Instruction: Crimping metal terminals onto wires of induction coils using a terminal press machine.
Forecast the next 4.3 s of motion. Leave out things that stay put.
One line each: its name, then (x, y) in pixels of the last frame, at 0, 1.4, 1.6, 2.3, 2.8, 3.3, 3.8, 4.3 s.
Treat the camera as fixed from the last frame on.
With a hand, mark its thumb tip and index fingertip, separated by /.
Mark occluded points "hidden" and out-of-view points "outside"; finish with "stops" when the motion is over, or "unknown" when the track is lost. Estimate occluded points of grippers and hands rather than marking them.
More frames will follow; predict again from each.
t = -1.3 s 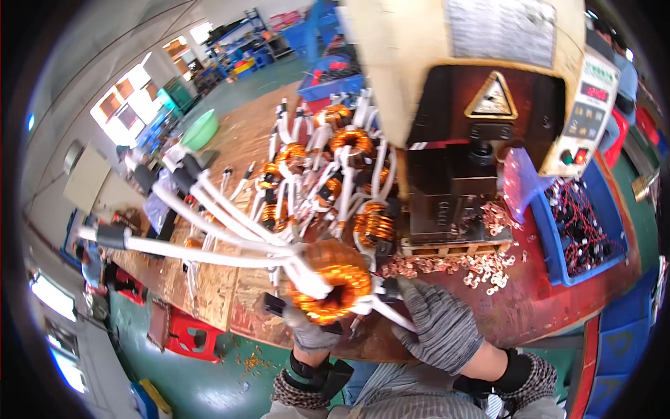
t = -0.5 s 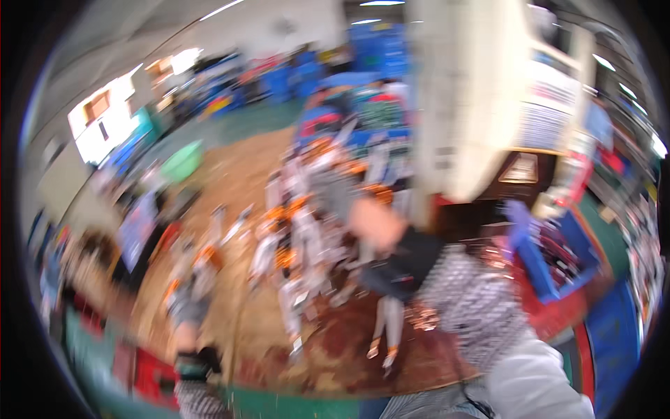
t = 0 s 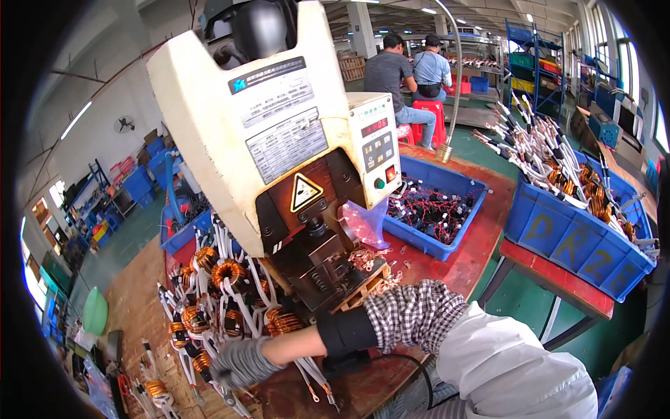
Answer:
copper toroidal coil with white leads: hidden (253, 386) (263, 378) (254, 359) (262, 345) (256, 357) (256, 362) (261, 360)
left hand: outside (239, 343)/(229, 339) (244, 336)/(235, 332) (248, 336)/(238, 336) (239, 358)/(248, 333) (239, 365)/(248, 336) (241, 369)/(251, 338) (244, 380)/(253, 346)
right hand: (227, 381)/(226, 382) (352, 418)/outside (372, 395)/(352, 389) (357, 331)/(358, 314) (373, 309)/(375, 307) (425, 228)/(422, 216) (424, 226)/(416, 218) (419, 229)/(417, 223)

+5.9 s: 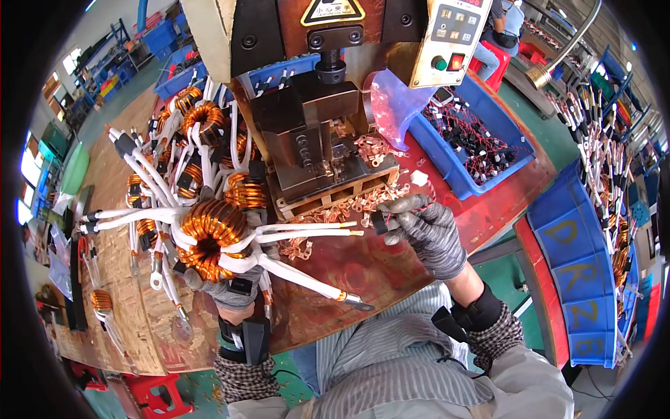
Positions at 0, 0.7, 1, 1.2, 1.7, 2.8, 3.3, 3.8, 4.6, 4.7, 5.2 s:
copper toroidal coil with white leads: (214, 240) (214, 240) (214, 239) (215, 238) (217, 237) (257, 262) (198, 234) (201, 226) (186, 225) (188, 225) (195, 224)
black ring sensor with red-black wire: (379, 222) (369, 228) (359, 229) (362, 235) (355, 230) (316, 283) (250, 232) (251, 215) (228, 210) (231, 212) (242, 212)
right hand: (404, 216)/(391, 210) (387, 224)/(381, 220) (383, 231)/(375, 220) (373, 249)/(371, 229) (362, 251)/(363, 221) (295, 198)/(281, 194) (343, 219)/(332, 209) (356, 222)/(346, 213) (352, 244)/(344, 231) (346, 240)/(341, 229) (341, 204)/(330, 194)

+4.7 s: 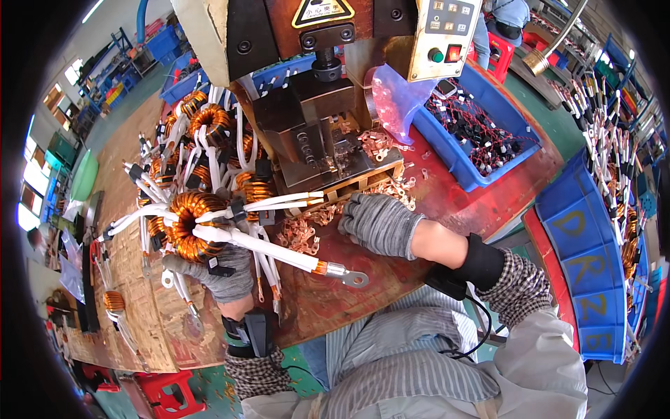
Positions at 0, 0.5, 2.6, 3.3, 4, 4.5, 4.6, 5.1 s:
copper toroidal coil with white leads: (196, 225) (203, 224) hidden (194, 248) (211, 227) (187, 230) (188, 229) (202, 227)
black ring sensor with red-black wire: (238, 211) (249, 210) hidden (238, 229) (249, 250) (222, 245) (225, 244) (241, 236)
copper ring terminal: hidden (333, 201) hidden (320, 218) (343, 297) (316, 276) (320, 273) (336, 261)
right hand: (353, 235)/(347, 224) (344, 199)/(334, 190) (341, 147)/(341, 141) (373, 162)/(364, 160) (342, 192)/(340, 206) (352, 214)/(349, 201) (354, 214)/(349, 201) (363, 190)/(355, 188)

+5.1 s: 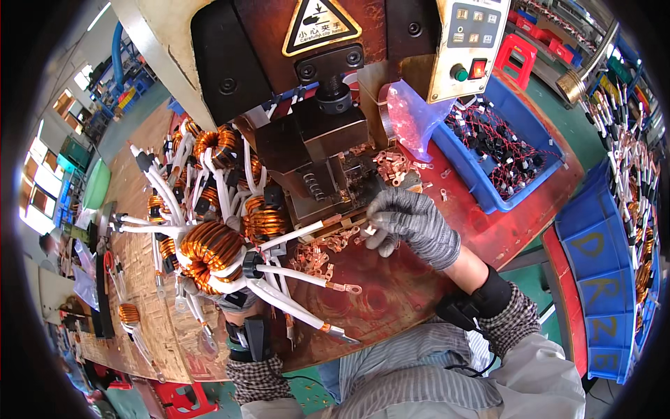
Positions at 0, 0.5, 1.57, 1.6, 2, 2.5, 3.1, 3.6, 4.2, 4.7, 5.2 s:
copper toroidal coil with white leads: (213, 256) (214, 255) (249, 218) (251, 216) (263, 211) (263, 213) (229, 238) (170, 364) (153, 261) (174, 255) (174, 255)
black ring sensor with red-black wire: (252, 264) (256, 264) (253, 238) (253, 238) (248, 238) (248, 239) (270, 257) (256, 342) hidden hidden hidden
copper ring terminal: (350, 289) (355, 291) (331, 243) (331, 243) (324, 244) (324, 245) (370, 277) (359, 364) hidden hidden hidden
copper ring terminal: (370, 229) (343, 217) (341, 187) (342, 186) (341, 183) (323, 193) (359, 220) (343, 337) hidden hidden hidden
black smartphone: (465, 101) (465, 101) (465, 101) (465, 101) (465, 101) (465, 101) (465, 101) (465, 101) (465, 101) (465, 101) (470, 86)
left hand: (182, 272)/(197, 229) (201, 279)/(226, 235) (183, 275)/(207, 226) (184, 275)/(208, 227) (182, 274)/(207, 227) (185, 274)/(211, 226) (193, 290)/(221, 243) (154, 350)/(177, 296) (129, 259)/(138, 253) (130, 288)/(117, 270) (264, 350)/(258, 325)
right hand: (378, 220)/(369, 217) (361, 207)/(353, 198) (354, 179)/(350, 172) (353, 179)/(349, 172) (351, 178)/(346, 171) (362, 165)/(358, 160) (368, 222)/(368, 194) (367, 336)/(359, 325) (481, 252)/(476, 241) (481, 135)/(479, 132) (443, 80)/(450, 71)

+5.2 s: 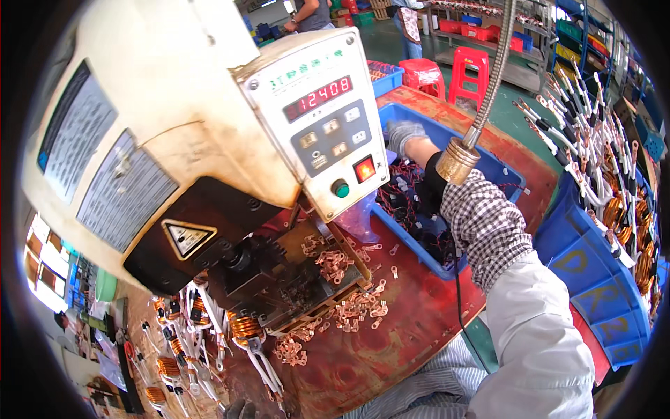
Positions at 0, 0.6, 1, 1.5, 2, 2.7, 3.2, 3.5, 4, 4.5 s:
black smartphone: (415, 142) (421, 122) (428, 153) stops
shallow blue bin of wired sensors: (434, 194) (434, 194) (434, 194) (434, 194) (448, 193) (444, 194) (452, 194) (459, 193) (446, 191) (448, 205)
left hand: (264, 416)/(254, 399) (255, 410)/(244, 399) (260, 417)/(250, 407) (276, 414)/(265, 399) (469, 268)/(463, 237) (471, 273)/(462, 246) (468, 267)/(458, 249) (466, 291)/(459, 259) (432, 292)/(435, 262) (220, 388)/(207, 379)
right hand: (395, 138)/(401, 125) (385, 131)/(386, 127) (386, 175)/(387, 169) (469, 211)/(467, 201) (426, 174)/(418, 165) (421, 175)/(412, 167) (476, 234)/(458, 217) (488, 237)/(478, 215) (427, 227)/(419, 212) (504, 221)/(496, 205)

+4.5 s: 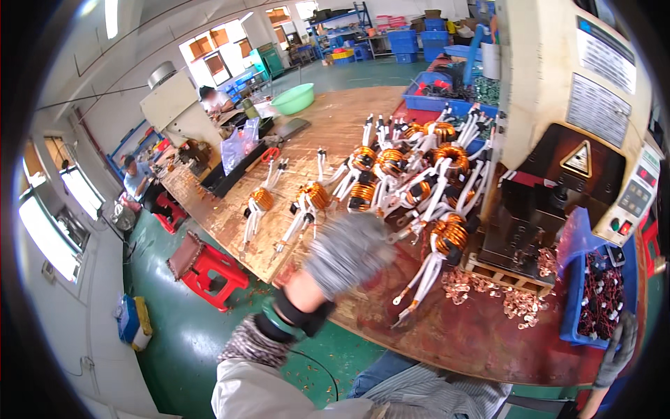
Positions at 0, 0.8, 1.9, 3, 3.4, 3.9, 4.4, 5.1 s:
copper toroidal coil with white leads: (261, 199) (245, 200) (422, 316) hidden hidden hidden hidden (415, 232)
black ring sensor with red-black wire: hidden hidden hidden hidden hidden (614, 291) (623, 291) (618, 304)
left hand: (385, 255)/(383, 237) (244, 229)/(249, 235) unknown
right hand: (619, 330)/(624, 316) (485, 345)/(488, 332) (426, 368)/(415, 353) (582, 300)/(593, 281) (600, 290)/(606, 290) (609, 292)/(613, 288) (624, 285)/(622, 286) (627, 301)/(626, 288)

